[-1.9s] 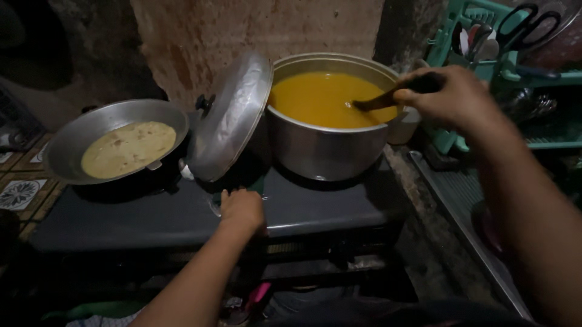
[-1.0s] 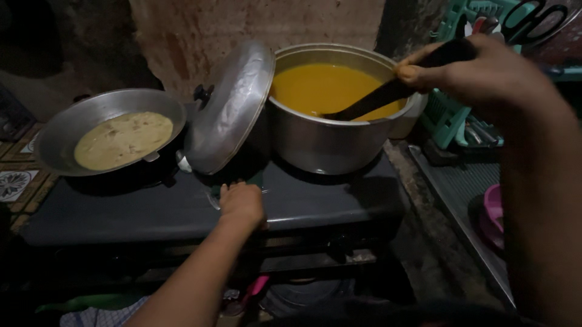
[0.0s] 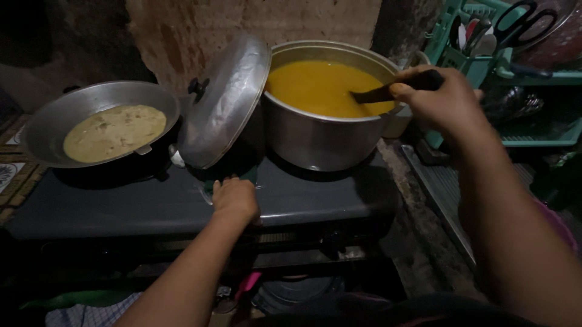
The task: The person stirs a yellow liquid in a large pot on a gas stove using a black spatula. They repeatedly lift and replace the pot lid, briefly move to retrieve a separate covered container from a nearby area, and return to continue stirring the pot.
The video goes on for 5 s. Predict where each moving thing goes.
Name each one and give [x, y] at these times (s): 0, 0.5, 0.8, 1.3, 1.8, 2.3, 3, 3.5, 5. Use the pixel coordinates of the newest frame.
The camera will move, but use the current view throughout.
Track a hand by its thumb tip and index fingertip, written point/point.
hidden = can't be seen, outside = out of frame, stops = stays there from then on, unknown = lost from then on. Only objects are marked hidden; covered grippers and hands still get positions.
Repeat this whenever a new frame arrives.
black spatula: [387, 92] [406, 92] [396, 92] [336, 84] [353, 80] [380, 79] [324, 86] [350, 81] [322, 78]
left hand: [255, 223]/[244, 194] [253, 219]/[244, 193] [257, 226]/[243, 194] [255, 224]/[238, 184] [244, 220]/[232, 192] [236, 216]/[230, 196] [228, 198]/[222, 185] [230, 199]/[224, 185] [227, 203]/[220, 187]
right hand: [394, 91]/[398, 80] [413, 83]/[416, 77] [404, 79]/[406, 76] [340, 79]/[342, 67] [358, 78]/[363, 72] [395, 64]/[406, 73] [333, 83]/[335, 74] [357, 82]/[362, 73] [332, 74]/[333, 66]

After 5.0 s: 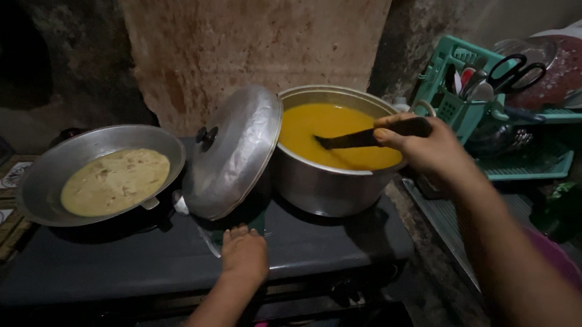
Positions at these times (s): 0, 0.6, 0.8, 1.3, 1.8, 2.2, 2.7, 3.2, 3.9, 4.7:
black spatula: [366, 138] [404, 137] [415, 136] [405, 142] [369, 139] [376, 134] [420, 136] [423, 145] [357, 143] [412, 139]
right hand: [377, 136]/[376, 126] [412, 133]/[413, 123] [426, 134]/[429, 126] [420, 134]/[419, 130] [379, 135]/[377, 125] [383, 131]/[387, 120] [433, 132]/[434, 125] [438, 133]/[442, 136] [370, 142]/[372, 133] [428, 133]/[435, 128]

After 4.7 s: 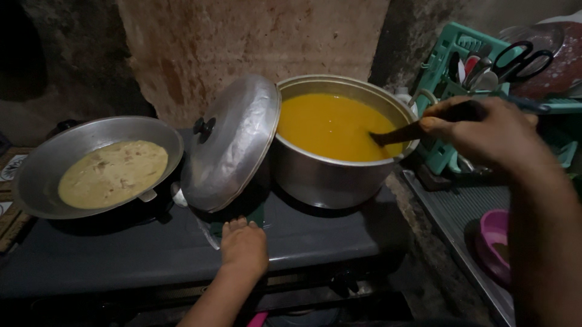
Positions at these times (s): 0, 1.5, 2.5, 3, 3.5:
black spatula: [415, 130] [378, 126] [410, 134] [355, 134] [385, 128]
right hand: [430, 124]/[438, 119] [389, 127]/[390, 118] [427, 119]/[431, 124] [369, 135]/[367, 126] [392, 128]/[393, 118]

